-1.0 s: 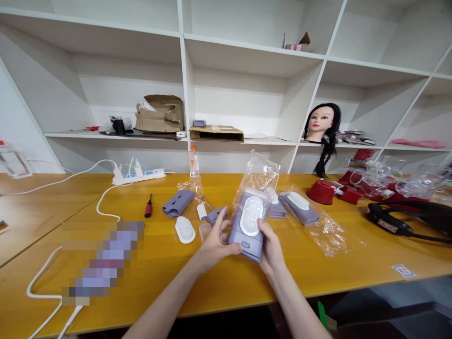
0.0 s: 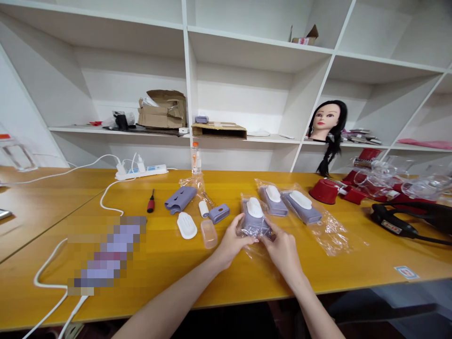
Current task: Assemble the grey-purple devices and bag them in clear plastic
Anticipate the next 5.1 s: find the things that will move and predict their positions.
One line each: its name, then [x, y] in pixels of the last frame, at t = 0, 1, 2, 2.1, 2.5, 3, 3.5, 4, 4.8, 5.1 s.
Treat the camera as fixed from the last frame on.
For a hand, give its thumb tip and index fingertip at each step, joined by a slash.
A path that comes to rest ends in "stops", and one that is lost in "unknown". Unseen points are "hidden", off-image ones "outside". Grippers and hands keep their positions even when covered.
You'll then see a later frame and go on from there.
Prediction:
grey-purple device with white oval cover: [254, 218] [249, 208] stops
grey-purple device body: [181, 199] [181, 196] [180, 182] [183, 188] [191, 199] [156, 196] [184, 198] stops
grey-purple end cap: [219, 213] [219, 213] [217, 212] [217, 212] [218, 210] [224, 207] [208, 214] [207, 214] [208, 216] [210, 217]
left hand: [256, 239]/[247, 213] [178, 194]/[173, 191] [181, 183]/[177, 181] [176, 186]/[190, 185] [184, 198]/[199, 193] [146, 196]/[158, 185] [187, 202]/[192, 194] [184, 203]/[190, 193] [186, 205]/[192, 193] [188, 207]/[193, 194]
right hand: [263, 233]/[263, 218] [234, 228]/[230, 213] [224, 210]/[227, 211] [223, 210]/[226, 209] [212, 213]/[222, 208] [223, 209]/[222, 194] [206, 223]/[210, 197] [207, 225]/[210, 195] [207, 226]/[213, 198] [208, 229]/[215, 200]

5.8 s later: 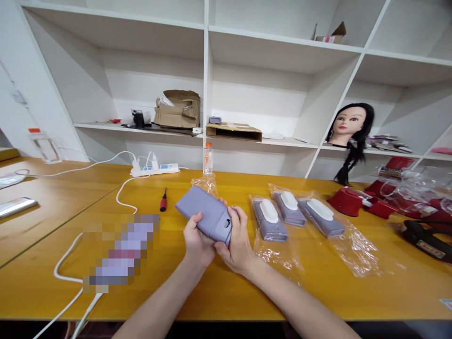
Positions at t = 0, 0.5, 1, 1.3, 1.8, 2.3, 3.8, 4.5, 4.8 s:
grey-purple device body: [201, 210] [207, 214] [209, 206] [208, 207] [210, 208] [203, 206] [184, 198] [176, 194] [189, 201]
grey-purple end cap: [223, 228] [231, 231] [230, 225] [230, 227] [225, 233] [221, 227] [194, 221] [195, 205] [198, 223]
white oval cover: [207, 233] [207, 233] [207, 233] [207, 233] [207, 233] [207, 233] [207, 233] [189, 224] [225, 195]
left hand: [205, 212]/[214, 202] [215, 216]/[222, 208] [216, 207]/[213, 203] [211, 205]/[208, 203] [217, 209]/[212, 205] [203, 202]/[205, 200] [188, 194]/[178, 189] [159, 197]/[168, 187] [179, 194]/[191, 190]
right hand: [217, 242]/[231, 207] [217, 239]/[237, 210] [240, 206]/[217, 220] [226, 230]/[223, 221] [223, 240]/[220, 227] [210, 252]/[232, 203] [220, 235]/[221, 221] [196, 224]/[203, 215] [229, 198]/[233, 187]

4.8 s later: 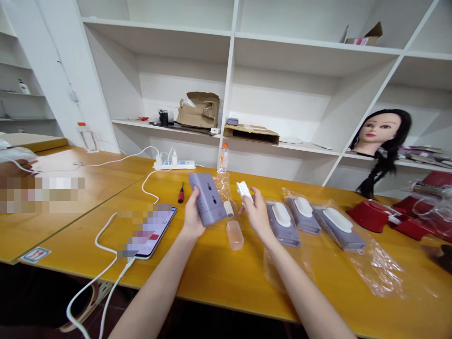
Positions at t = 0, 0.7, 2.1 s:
grey-purple device body: [207, 196] [227, 214] [225, 213]
grey-purple end cap: [214, 217] [230, 239] [229, 238]
white oval cover: [244, 192] [237, 206] [235, 205]
left hand: [199, 188]/[209, 186] [224, 201]/[234, 200] [221, 199]/[230, 198]
right hand: [244, 197]/[247, 187] [235, 206]/[237, 193] [237, 202]/[236, 191]

